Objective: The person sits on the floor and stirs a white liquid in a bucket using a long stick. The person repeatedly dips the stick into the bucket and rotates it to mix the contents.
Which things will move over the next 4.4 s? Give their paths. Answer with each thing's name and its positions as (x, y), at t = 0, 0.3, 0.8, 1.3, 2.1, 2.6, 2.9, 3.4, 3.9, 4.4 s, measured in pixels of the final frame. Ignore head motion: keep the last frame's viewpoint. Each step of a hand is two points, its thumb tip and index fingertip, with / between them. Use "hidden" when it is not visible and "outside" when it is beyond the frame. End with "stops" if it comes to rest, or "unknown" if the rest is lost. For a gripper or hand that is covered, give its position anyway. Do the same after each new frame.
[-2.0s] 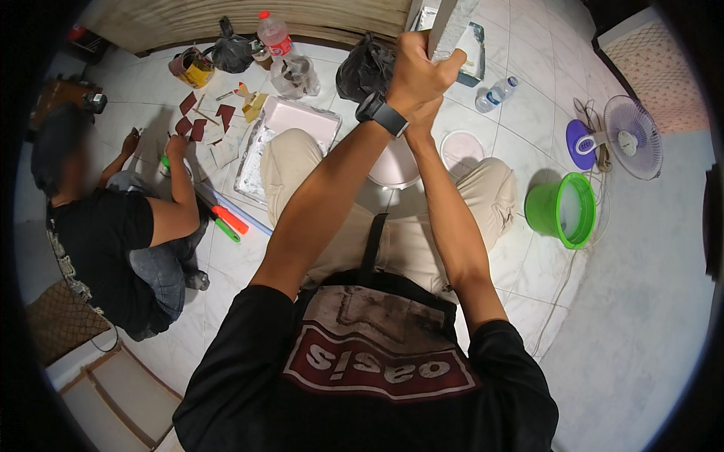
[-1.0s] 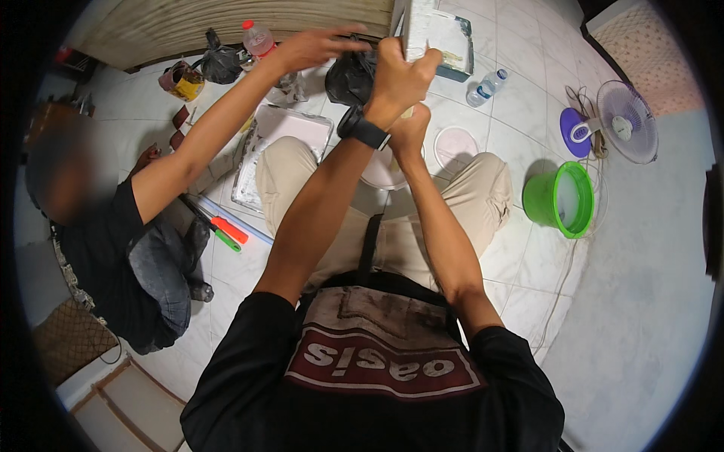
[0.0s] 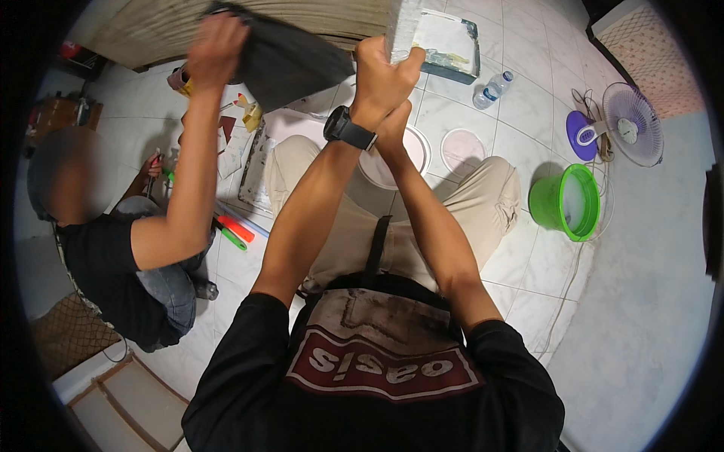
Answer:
long flat stirring stick: (394, 104) (428, 103) (404, 102) (409, 124) (405, 120) (430, 110) (415, 120) (417, 99) (397, 96) (414, 110)
left hand: (421, 52)/(411, 67) (456, 62)/(449, 71) (435, 51)/(424, 65) (441, 71)/(431, 85) (430, 64)/(422, 80) (462, 67)/(449, 79) (445, 71)/(438, 84) (445, 52)/(436, 62) (426, 50)/(414, 62) (443, 57)/(434, 73)
right hand: (366, 94)/(368, 96) (395, 90)/(399, 91) (378, 95)/(381, 92) (387, 111)/(389, 113) (383, 109)/(384, 112) (398, 98)/(403, 99) (394, 107)/(397, 109) (390, 87)/(393, 88) (368, 99)/(374, 93) (395, 98)/(395, 106)

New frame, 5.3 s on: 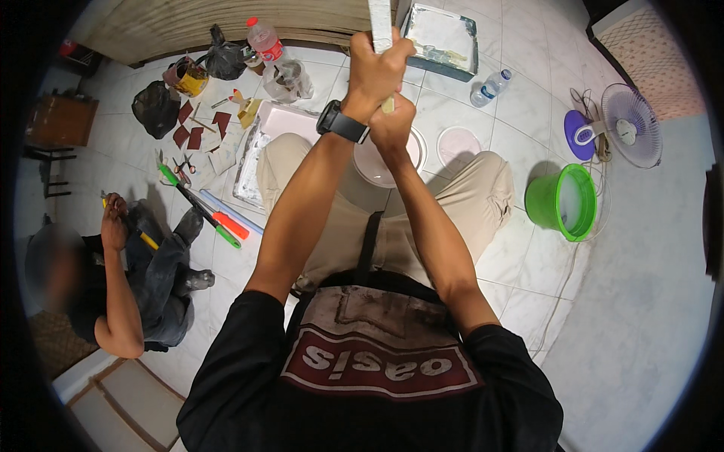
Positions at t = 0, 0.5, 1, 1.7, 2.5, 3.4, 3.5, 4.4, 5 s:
long flat stirring stick: (388, 105) (414, 98) (398, 103) (409, 98) (395, 101) (406, 108) (396, 111) (392, 107) (407, 107)
left hand: (409, 48)/(410, 60) (447, 52)/(434, 63) (429, 49)/(419, 62) (437, 46)/(429, 59) (411, 43)/(405, 59) (435, 54)/(423, 69) (424, 51)/(414, 66) (423, 46)/(415, 61) (431, 51)/(421, 65)
right hand: (371, 95)/(372, 102) (389, 85)/(395, 85) (370, 90)/(374, 92) (380, 90)/(381, 93) (373, 92)/(377, 97) (383, 97)/(386, 103) (369, 99)/(373, 103) (365, 95)/(368, 99) (386, 96)/(387, 99)

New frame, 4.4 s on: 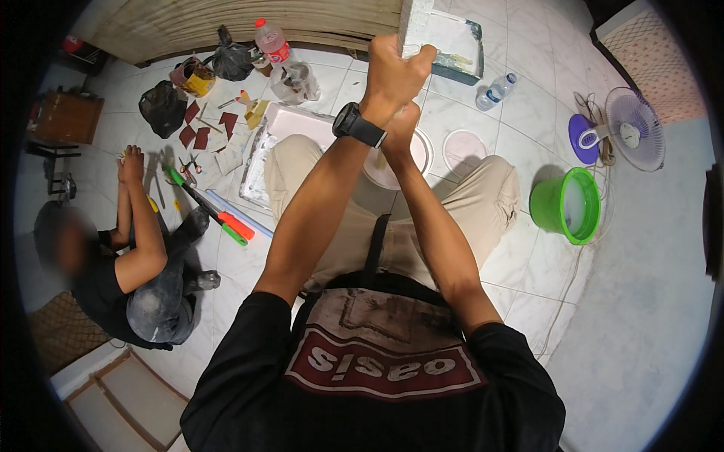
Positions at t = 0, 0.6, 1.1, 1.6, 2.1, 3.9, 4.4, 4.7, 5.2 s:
long flat stirring stick: (399, 110) (413, 110) (413, 99) (397, 113) (422, 106) (434, 118) (418, 103) (472, 147) (465, 144)
left hand: (430, 51)/(422, 65) (438, 56)/(428, 69) (442, 46)/(433, 56) (423, 54)/(414, 70) (445, 63)/(435, 75) (461, 79)/(455, 86) (462, 59)/(450, 63) (540, 146)/(527, 126) (519, 153)/(517, 128)
right hand: (373, 98)/(375, 101) (393, 99)/(394, 102) (386, 87)/(390, 89) (376, 102)/(376, 106) (395, 91)/(399, 91) (402, 104)/(406, 107) (391, 88)/(392, 86) (444, 111)/(442, 110) (461, 130)/(457, 129)

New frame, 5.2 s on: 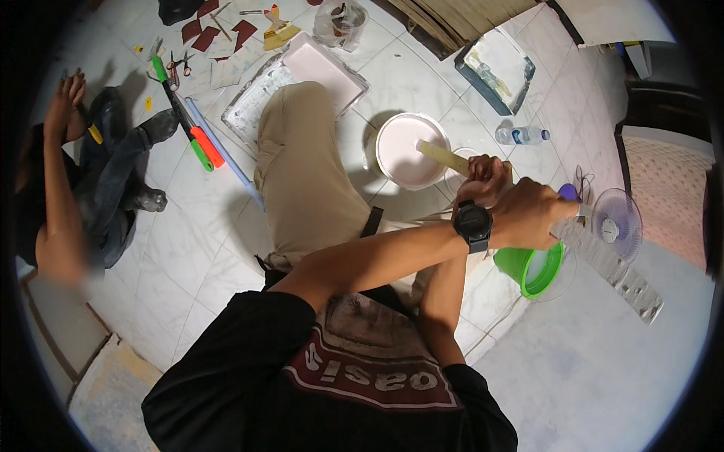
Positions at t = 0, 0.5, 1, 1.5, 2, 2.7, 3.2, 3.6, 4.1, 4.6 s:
long flat stirring stick: (500, 185) (513, 174) (506, 195) (527, 208) (503, 180) (492, 182) (497, 177) (478, 166) (492, 181) (488, 143)
left hand: (547, 225)/(559, 206) (527, 254)/(531, 217) (428, 230)/(409, 226) (422, 226)/(404, 224) (420, 228)/(402, 224) (417, 226)/(398, 221) stops
right hand: (498, 167)/(492, 162) (504, 145)/(490, 161) (519, 180)/(503, 194) (587, 217)/(562, 237) (499, 152)/(488, 174) (484, 155)/(476, 175) (484, 148)/(479, 169) (463, 139)/(460, 160) (476, 152)/(469, 169) (470, 117)/(468, 137)

